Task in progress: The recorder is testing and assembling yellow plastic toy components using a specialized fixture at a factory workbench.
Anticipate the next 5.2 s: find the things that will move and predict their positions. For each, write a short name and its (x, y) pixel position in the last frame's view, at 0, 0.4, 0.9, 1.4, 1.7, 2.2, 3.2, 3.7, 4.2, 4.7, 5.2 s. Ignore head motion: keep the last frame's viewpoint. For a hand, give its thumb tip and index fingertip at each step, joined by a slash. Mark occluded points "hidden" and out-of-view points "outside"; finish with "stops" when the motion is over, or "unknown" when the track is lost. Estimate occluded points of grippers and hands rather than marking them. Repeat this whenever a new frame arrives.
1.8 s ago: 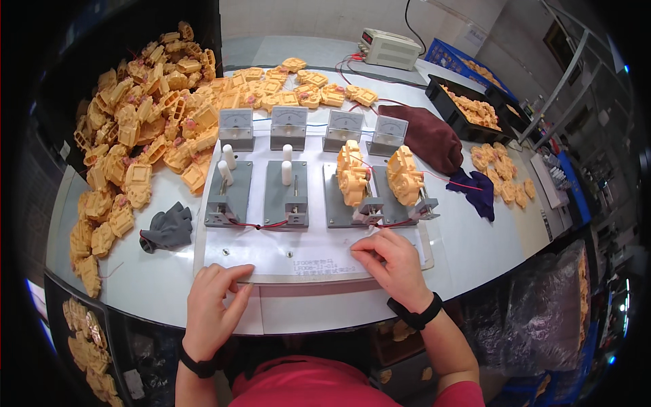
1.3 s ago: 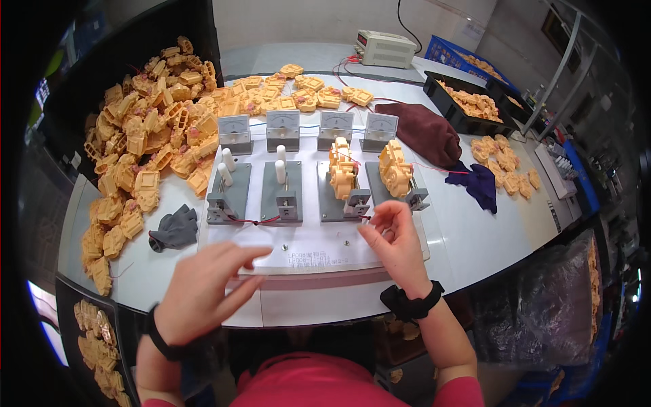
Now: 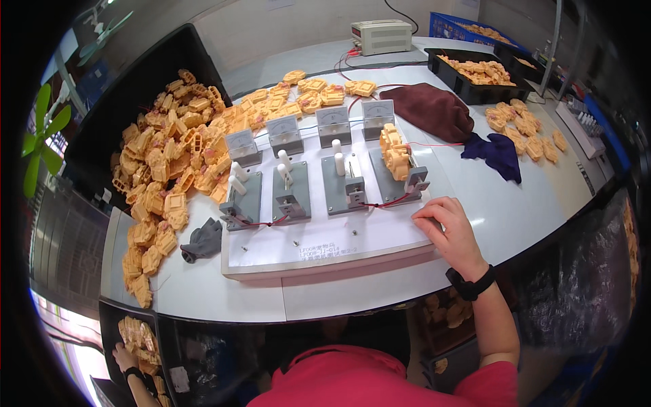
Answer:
yellow plastic toy gearbox: (395, 153) (395, 153) (395, 153) (395, 153) (395, 153) (395, 153) (395, 153) (395, 153) (395, 153) (393, 159) (213, 284)
left hand: (128, 351)/(117, 342) (208, 284)/(203, 270) (267, 274)/(259, 269) (268, 274)/(260, 267) (268, 273)/(260, 267) (268, 273)/(260, 267) (266, 274)/(258, 266) (267, 274)/(259, 266) (264, 278)/(258, 266) (377, 170)/(407, 141) (411, 147)/(406, 143)
right hand: (419, 222)/(419, 218) (422, 221)/(423, 218) (423, 225)/(420, 219) (422, 228)/(421, 220) (419, 228)/(421, 221) (419, 227)/(421, 221) (421, 226)/(419, 221) (421, 221)/(423, 218) (420, 220)/(423, 209) (406, 192)/(413, 171) (418, 192)/(425, 181)

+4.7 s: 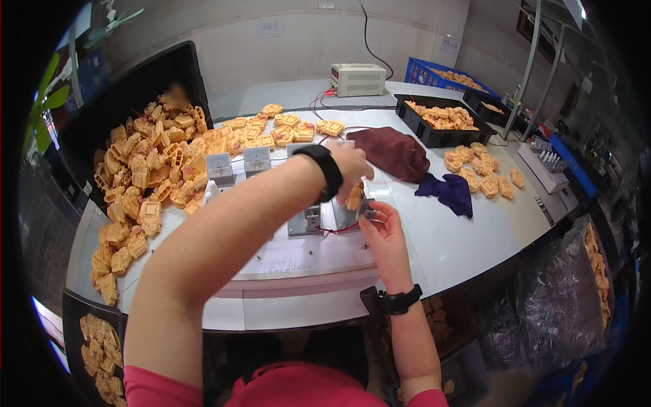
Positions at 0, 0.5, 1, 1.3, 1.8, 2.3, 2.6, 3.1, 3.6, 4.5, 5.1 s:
yellow plastic toy gearbox: (354, 193) (184, 285) (97, 331) hidden hidden hidden hidden hidden hidden hidden hidden
yellow plastic toy gearbox: (108, 289) (108, 289) (108, 289) (108, 289) (115, 281) (120, 273) (145, 276) (156, 267) (155, 256) (193, 183) (209, 197)
left hand: (339, 202)/(368, 179) (371, 184)/(367, 181) (102, 331)/(94, 317) (113, 298)/(104, 288) (124, 292)/(115, 276) (120, 283)/(118, 265) (146, 278)/(160, 262) (156, 264)/(178, 254) (153, 253)/(180, 243) (194, 167)/(189, 157) (215, 191)/(213, 174)
right hand: (362, 221)/(370, 204) (374, 224)/(381, 215) (395, 216)/(398, 200) (405, 215)/(410, 200) (355, 247)/(354, 236) (272, 270)/(268, 263) (255, 267)/(252, 254) (237, 245)/(241, 227) (227, 241)/(231, 226) (212, 255)/(212, 231) (209, 255)/(211, 235)

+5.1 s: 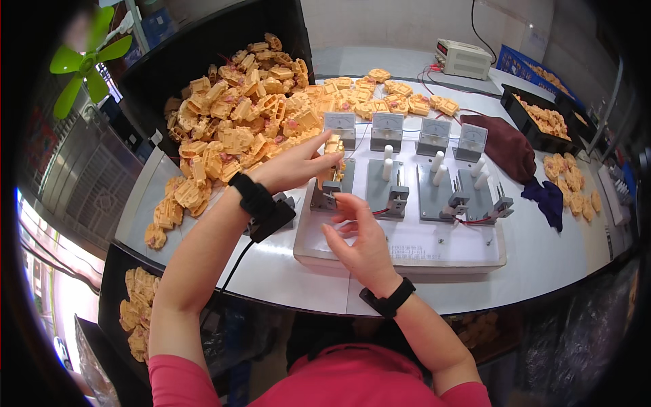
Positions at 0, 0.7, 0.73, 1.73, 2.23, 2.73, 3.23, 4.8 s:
yellow plastic toy gearbox: hidden hidden hidden (237, 190) (258, 202) (321, 191) (347, 179) (390, 168)
left hand: (341, 156)/(330, 134) (239, 221)/(233, 204) (239, 215)/(233, 195) (248, 211)/(236, 180) (212, 206)/(276, 199) (268, 182)/(335, 184) (322, 171)/(347, 170) (336, 210)/(345, 145)
right hand: (325, 229)/(331, 206) (336, 233)/(342, 230) (337, 233)/(343, 230) (335, 234)/(341, 230) (416, 234)/(424, 217) (401, 227)/(400, 215) (398, 226)/(405, 206) (387, 240)/(395, 231)

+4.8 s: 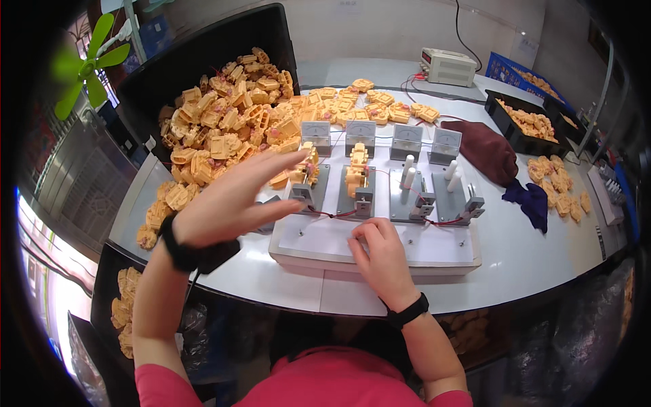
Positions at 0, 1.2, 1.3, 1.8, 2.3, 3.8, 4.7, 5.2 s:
yellow plastic toy gearbox: hidden (207, 255) (231, 260) (377, 271) (350, 163) (399, 158) (404, 174) (404, 174)
left hand: (296, 211)/(304, 152) (211, 271)/(215, 253) (238, 278)/(244, 252) (376, 262)/(379, 219) (318, 139)/(343, 152) (395, 182)/(403, 145) (246, 268)/(250, 239) (221, 229)/(216, 214)
right hand: (353, 242)/(360, 233) (361, 238)/(361, 233) (358, 254)/(359, 241) (394, 284)/(386, 260) (416, 232)/(421, 216) (412, 231)/(413, 217) (406, 241)/(411, 235) (486, 252)/(484, 248)

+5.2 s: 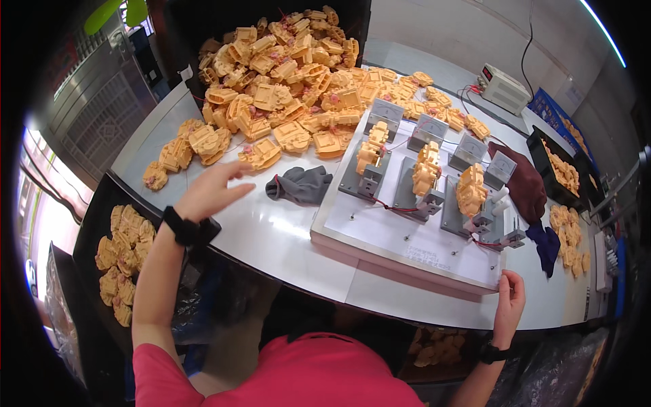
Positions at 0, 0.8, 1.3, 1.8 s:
yellow plastic toy gearbox: (259, 156) (236, 159) (286, 246) (290, 256)
left hand: (251, 188)/(247, 169) (229, 176)/(232, 159) (277, 256)/(291, 236) (291, 272)/(291, 235)
right hand: (504, 279)/(502, 275) (486, 280)/(491, 270) (449, 257)/(452, 250) (468, 271)/(478, 259)

